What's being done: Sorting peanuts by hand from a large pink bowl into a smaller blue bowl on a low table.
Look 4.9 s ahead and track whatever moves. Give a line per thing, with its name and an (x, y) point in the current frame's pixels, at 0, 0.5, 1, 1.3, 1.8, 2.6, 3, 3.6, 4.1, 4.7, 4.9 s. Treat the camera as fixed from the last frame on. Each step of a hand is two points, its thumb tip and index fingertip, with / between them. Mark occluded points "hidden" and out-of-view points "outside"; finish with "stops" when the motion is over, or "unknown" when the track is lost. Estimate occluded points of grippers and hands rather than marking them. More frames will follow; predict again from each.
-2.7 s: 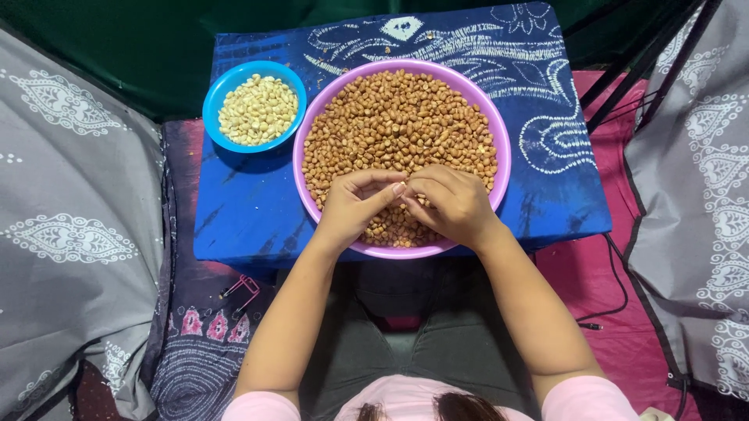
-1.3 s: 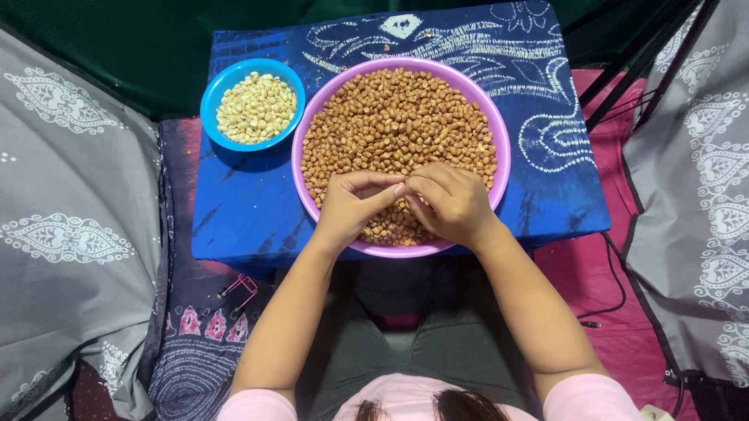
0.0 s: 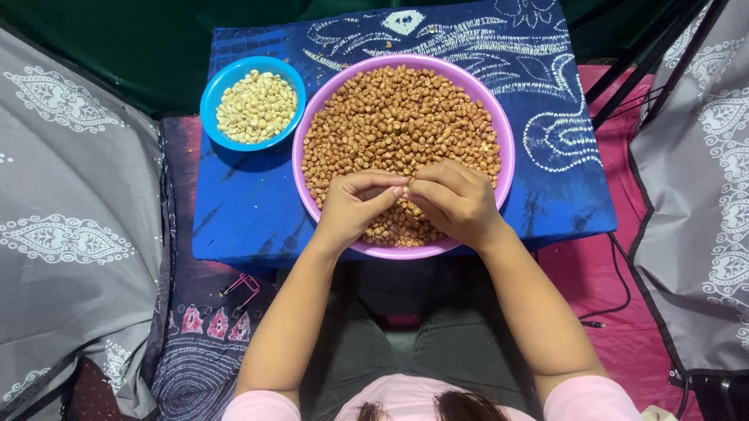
small pale peanut: (407, 187) (404, 184) (403, 181) (408, 182) (267, 145) hidden hidden hidden hidden hidden hidden
left hand: (403, 195)/(405, 182) (398, 191)/(398, 178) (400, 190)/(400, 178) (405, 190)/(403, 170) (261, 153)/(260, 148) (321, 183)/(318, 184) (371, 214)/(368, 211) (395, 220)/(401, 207) (381, 240)/(387, 236) (395, 234)/(395, 226) (398, 217)/(403, 208)
right hand: (412, 189)/(410, 188) (408, 199)/(426, 196) (408, 191)/(407, 182) (414, 185)/(411, 186) (279, 150)/(278, 144) (378, 161)/(382, 157) (436, 199)/(434, 203) (420, 224)/(411, 200) (432, 232)/(428, 228) (414, 235)/(406, 218) (412, 215)/(407, 202)

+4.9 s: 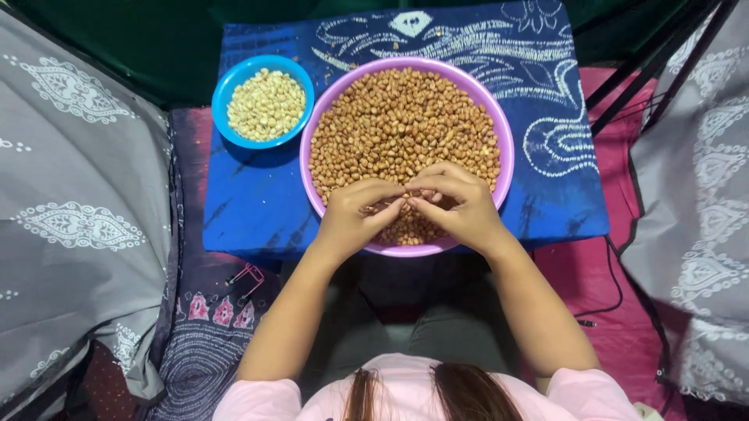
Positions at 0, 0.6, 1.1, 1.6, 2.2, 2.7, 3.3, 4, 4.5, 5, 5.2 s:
brown-skinned peanut: (406, 195) (405, 196) (403, 196) (406, 199) (407, 201) (406, 205) (408, 211) stops
left hand: (400, 202)/(405, 194) (398, 203)/(407, 201) (394, 203)/(403, 197) (402, 206)/(402, 200) (397, 201)/(406, 198) (395, 206)/(402, 205) (400, 213)/(407, 210) (399, 215)/(405, 212) (398, 217)/(404, 214) (400, 220)/(406, 216) (403, 220)/(406, 215)
right hand: (414, 201)/(409, 188) (413, 198)/(406, 193) (412, 200)/(406, 193) (410, 203)/(408, 198) (407, 208)/(412, 201) (405, 208)/(408, 204) (409, 213)/(408, 211) (410, 214)/(407, 211) (412, 214)/(405, 217) (409, 216)/(411, 210) (408, 210)/(414, 212)

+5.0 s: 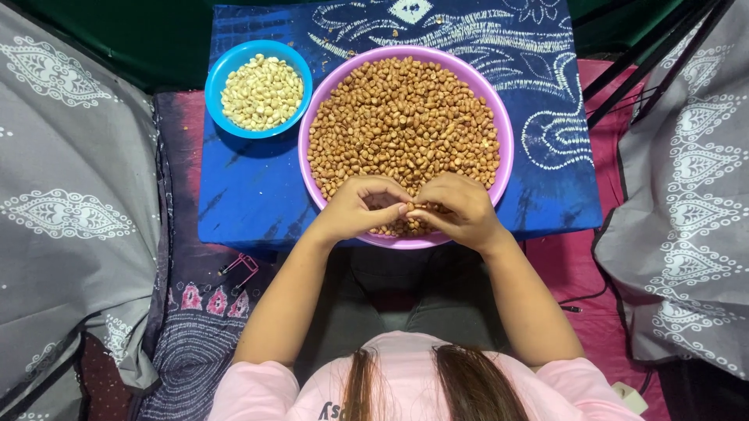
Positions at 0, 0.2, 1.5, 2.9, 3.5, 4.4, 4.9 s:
left hand: (402, 211)/(407, 207) (404, 211)/(408, 206) (404, 200)/(407, 190) (402, 202)/(407, 193) (407, 203)/(409, 191) (410, 203)/(411, 187) (409, 205)/(413, 192)
right hand: (412, 207)/(414, 201) (411, 201)/(417, 203) (416, 196)/(417, 195) (412, 196)/(416, 199) (416, 198)/(420, 196) (420, 194)/(415, 196) (417, 201)/(449, 201)

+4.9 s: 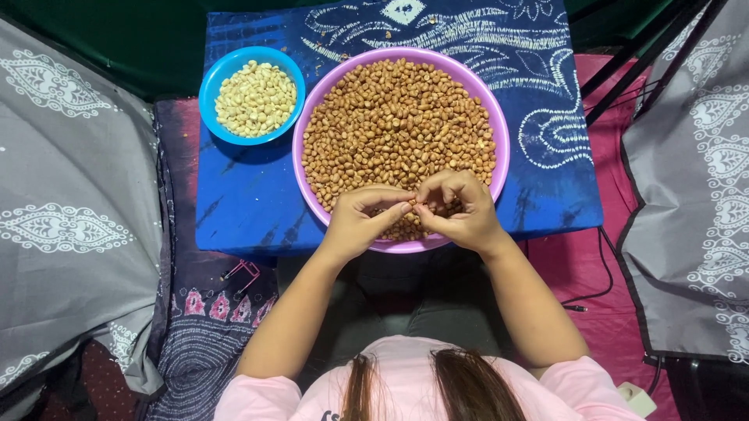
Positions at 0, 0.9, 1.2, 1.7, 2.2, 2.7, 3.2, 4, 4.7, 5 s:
right hand: (414, 206)/(446, 205) (411, 204)/(441, 207) (412, 205)/(444, 213) (415, 203)/(432, 214) (416, 200)/(436, 200) (415, 200)/(442, 203) (413, 204)/(441, 210) stops

